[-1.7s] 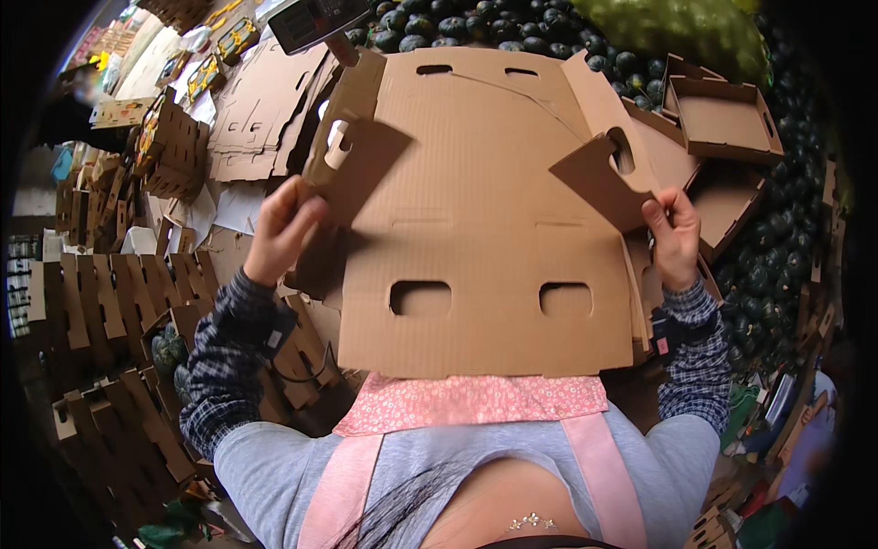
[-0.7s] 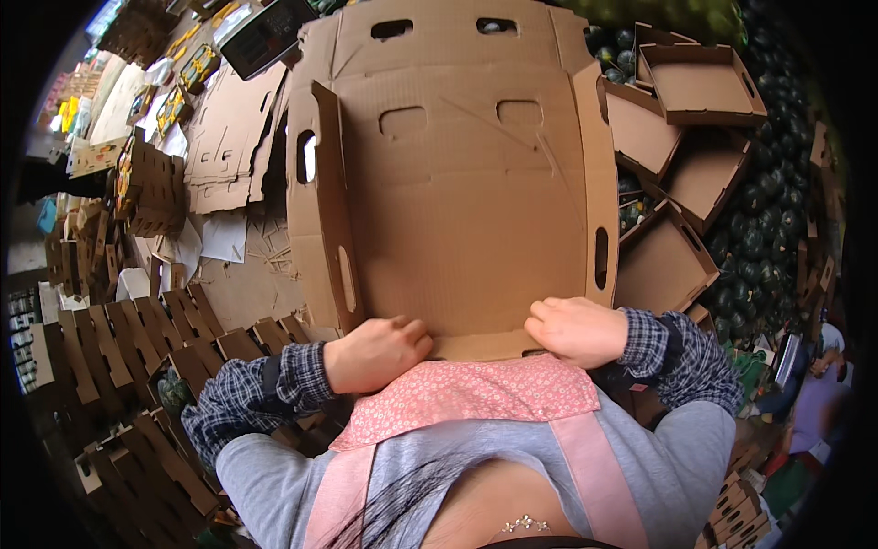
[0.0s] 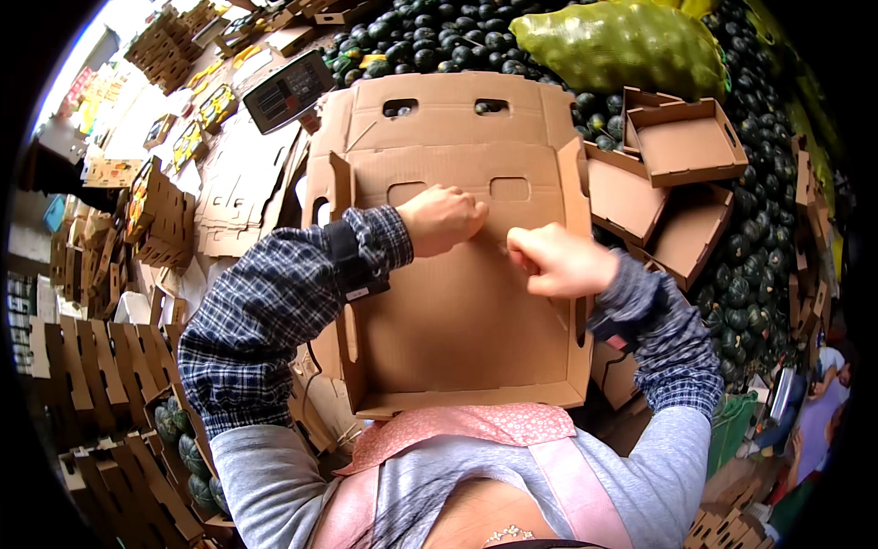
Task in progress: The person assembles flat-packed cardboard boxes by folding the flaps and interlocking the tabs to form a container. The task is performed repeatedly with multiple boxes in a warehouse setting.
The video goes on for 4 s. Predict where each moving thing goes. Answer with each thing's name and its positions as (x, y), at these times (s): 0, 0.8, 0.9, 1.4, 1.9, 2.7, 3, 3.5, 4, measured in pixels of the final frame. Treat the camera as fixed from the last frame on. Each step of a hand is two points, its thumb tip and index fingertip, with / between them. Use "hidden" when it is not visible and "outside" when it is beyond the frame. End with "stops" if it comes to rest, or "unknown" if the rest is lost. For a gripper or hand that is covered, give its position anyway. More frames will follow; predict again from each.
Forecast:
cardboard tray box: (464, 309) (466, 324) (465, 314) (467, 328) (466, 335) (407, 240) (207, 352) (266, 313) (266, 313)
cardboard tray box: (446, 117) (446, 117) (446, 117) (446, 117) (446, 117) (446, 117) (432, 240) (433, 241) (429, 258)
left hand: (455, 229)/(460, 218) (345, 295)/(361, 266) (314, 320)/(334, 268) (354, 289)/(321, 250) (387, 286)/(397, 243) (290, 271)/(281, 248) (268, 356)/(256, 346) (331, 268)/(312, 246) (400, 324)/(382, 267)
right hand: (536, 277)/(521, 257) (604, 285)/(587, 264) (625, 308)/(630, 294) (606, 264)/(630, 215) (526, 273)/(523, 230) (577, 259)/(577, 240) (576, 270)/(580, 237) (577, 273)/(583, 241) (567, 294)/(574, 251)

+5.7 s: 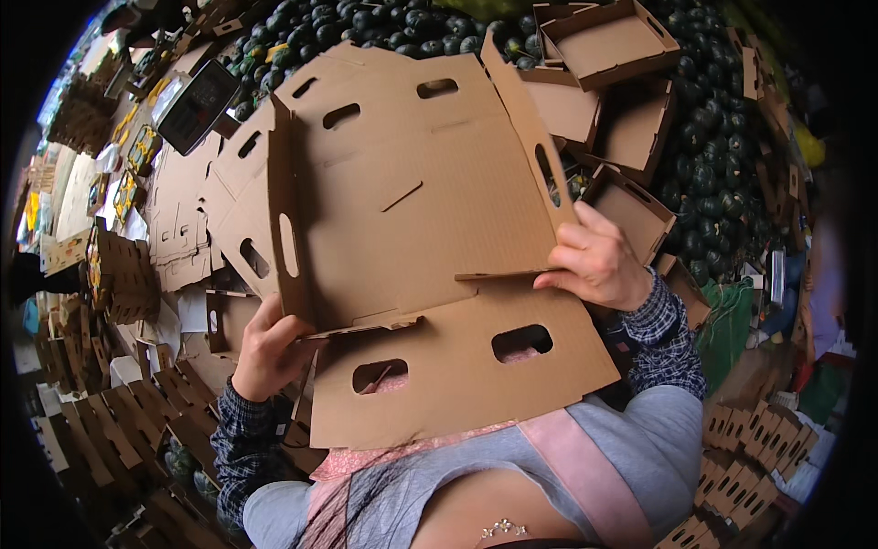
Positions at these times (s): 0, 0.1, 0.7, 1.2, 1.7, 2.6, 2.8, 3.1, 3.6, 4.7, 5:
cardboard tray box: (418, 226) (420, 236) (421, 221) (420, 252) (420, 246) (445, 260) (450, 261) (457, 261) (481, 274) (429, 281) (481, 253)
cardboard tray box: (244, 192) (244, 192) (244, 192) (244, 192) (244, 192) (244, 192) (244, 192) (244, 192) (244, 192) (244, 192) (328, 150)
left hand: (317, 342)/(307, 333) (319, 362)/(317, 344) (323, 328)/(315, 299) (374, 364)/(374, 354) (284, 206)/(247, 150) (294, 211)/(300, 211) (294, 214)/(276, 167) (287, 217)/(281, 183) (276, 231)/(288, 208) (258, 172)/(289, 141) (258, 283)/(266, 272)
right hand: (546, 281)/(569, 265) (575, 333)/(564, 283) (549, 283)/(568, 249) (501, 344)/(492, 327) (427, 266)/(424, 258) (540, 191)/(525, 201) (544, 196)/(532, 199) (548, 193)/(543, 178) (593, 202)/(543, 196) (534, 206)/(503, 188) (589, 235)/(560, 199)

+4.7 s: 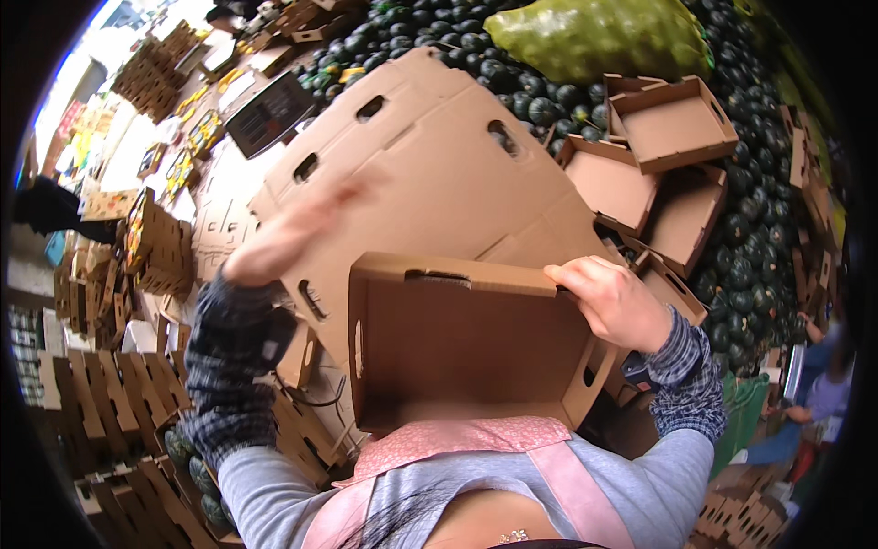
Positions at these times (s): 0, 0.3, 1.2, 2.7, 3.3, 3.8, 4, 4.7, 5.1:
cardboard tray box: (473, 350) (506, 334) (707, 232) (695, 234) stops
cardboard tray box: (425, 192) (386, 194) (404, 258) (453, 251) (489, 49) (445, 250) (452, 279) (462, 327) (453, 299)
left hand: (335, 217)/(366, 187) (301, 303)/(311, 294) (276, 264)/(281, 252) (340, 306)/(336, 274) (370, 342)/(335, 257) (276, 288)/(296, 258) (301, 333)/(297, 326) (359, 476)/(354, 392) (351, 390)/(347, 370)
right hand: (581, 295)/(557, 274) (624, 326)/(605, 289) (642, 253)/(645, 239) (602, 361)/(591, 306) outside (644, 233)/(643, 249) (603, 342)/(613, 341) (575, 402)/(580, 371) (580, 361)/(589, 345)

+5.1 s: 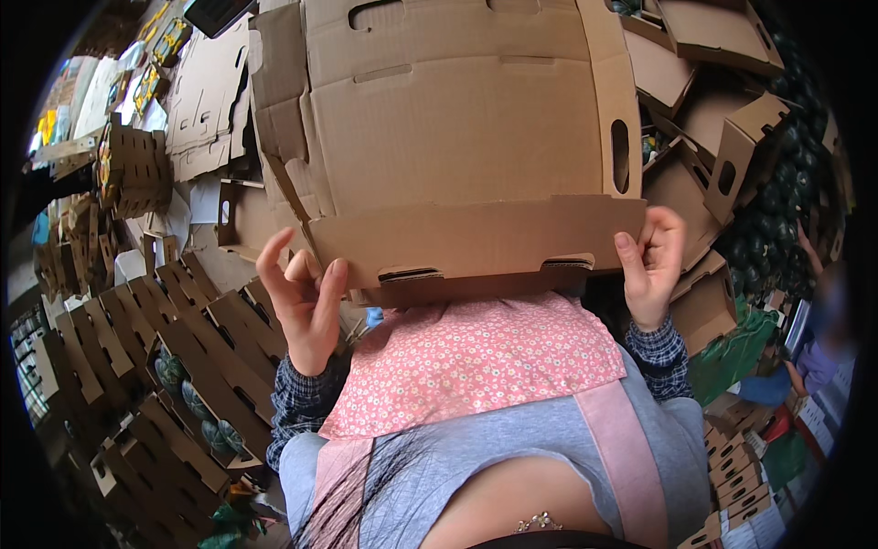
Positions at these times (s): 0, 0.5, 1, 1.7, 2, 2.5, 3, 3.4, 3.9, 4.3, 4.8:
cardboard tray box: (460, 151) (460, 147) (467, 155) (480, 168) (486, 177) (462, 159) (461, 171) (464, 178) (476, 195) (475, 216) (461, 214)
left hand: (336, 265)/(329, 240) (411, 304)/(341, 211) (409, 290)/(411, 263) (327, 182)/(290, 168) (360, 200)/(330, 177) (331, 98)/(302, 57) (293, 96)/(288, 61) (249, 102)/(322, 88) (357, 103)/(330, 69) (345, 211)/(366, 131) (382, 119)/(392, 104)
right hand: (620, 234)/(629, 218) (567, 257)/(556, 183) (570, 253)/(553, 239) (617, 129)/(627, 87) (615, 141)/(612, 83) (585, 64)/(578, 23) (609, 100)/(579, 78) (627, 97)/(593, 98) (659, 111)/(633, 62) (630, 191)/(610, 154) (552, 116)/(551, 112)

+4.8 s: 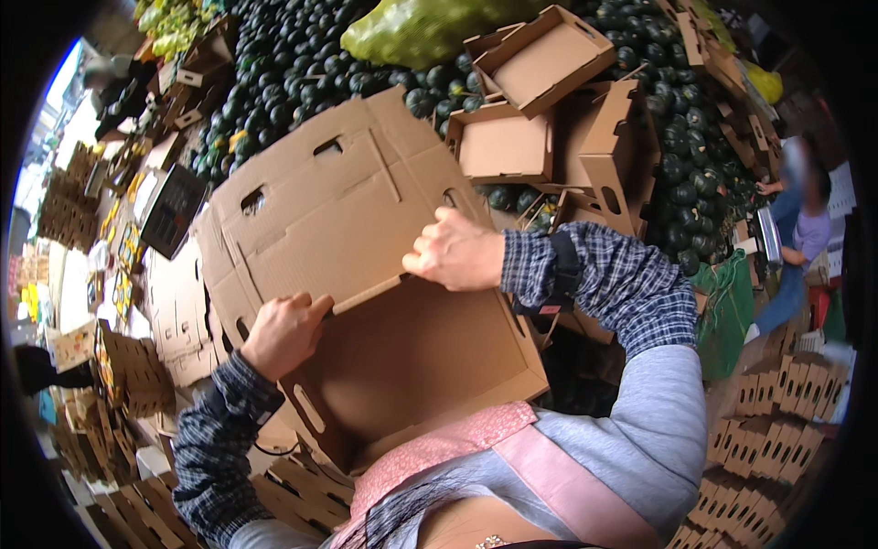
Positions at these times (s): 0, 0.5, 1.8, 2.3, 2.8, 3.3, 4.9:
cardboard tray box: (412, 364) (507, 94) (586, 152) stops
cardboard tray box: (336, 220) (336, 220) (336, 220) (336, 220) (377, 283) (357, 294) (380, 318)
thin cardboard strip: (386, 165) (386, 165) (371, 145) hidden hidden hidden hidden
left hand: (317, 323)/(319, 310) (236, 349)/(210, 316) (250, 284)/(240, 270) (215, 335)/(202, 318) (276, 379)/(252, 364) (293, 397)/(251, 369) (320, 438)/(288, 422)
right hand: (435, 264)/(432, 262) (603, 126)/(613, 118) (385, 170)/(392, 165) (423, 166)/(426, 146) (482, 269)/(501, 226) (469, 339)/(423, 241) (508, 342)/(519, 336)

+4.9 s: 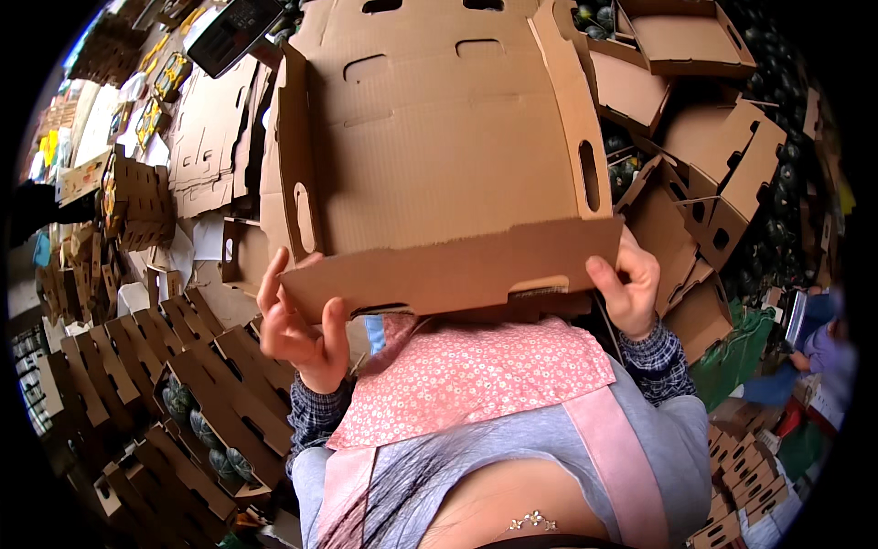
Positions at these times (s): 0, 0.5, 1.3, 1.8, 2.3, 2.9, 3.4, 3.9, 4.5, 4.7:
cardboard tray box: (446, 185) (447, 214) (474, 216) (477, 219) (474, 217) (471, 220) (472, 230) (475, 235) (458, 234) (465, 232)
long cardboard strip: hidden hidden (538, 125) (538, 125) (538, 125) (497, 116) hidden hidden hidden hidden
left hand: (336, 302)/(304, 272) (393, 337)/(420, 300) (335, 154)/(350, 122) (336, 146)/(362, 144) (325, 149)/(352, 150) (330, 151)/(356, 146) (337, 151)/(371, 159) (251, 175)/(334, 184) (383, 176)/(375, 146) (389, 163)/(384, 143)
right hand: (588, 262)/(598, 262) (553, 326)/(548, 312) (623, 149)/(608, 144) (623, 122)/(628, 112) (607, 138)/(600, 131) (554, 118)/(558, 108) (635, 157)/(612, 159) (668, 165)/(623, 173) (526, 150)/(524, 134) (527, 140)/(525, 133)

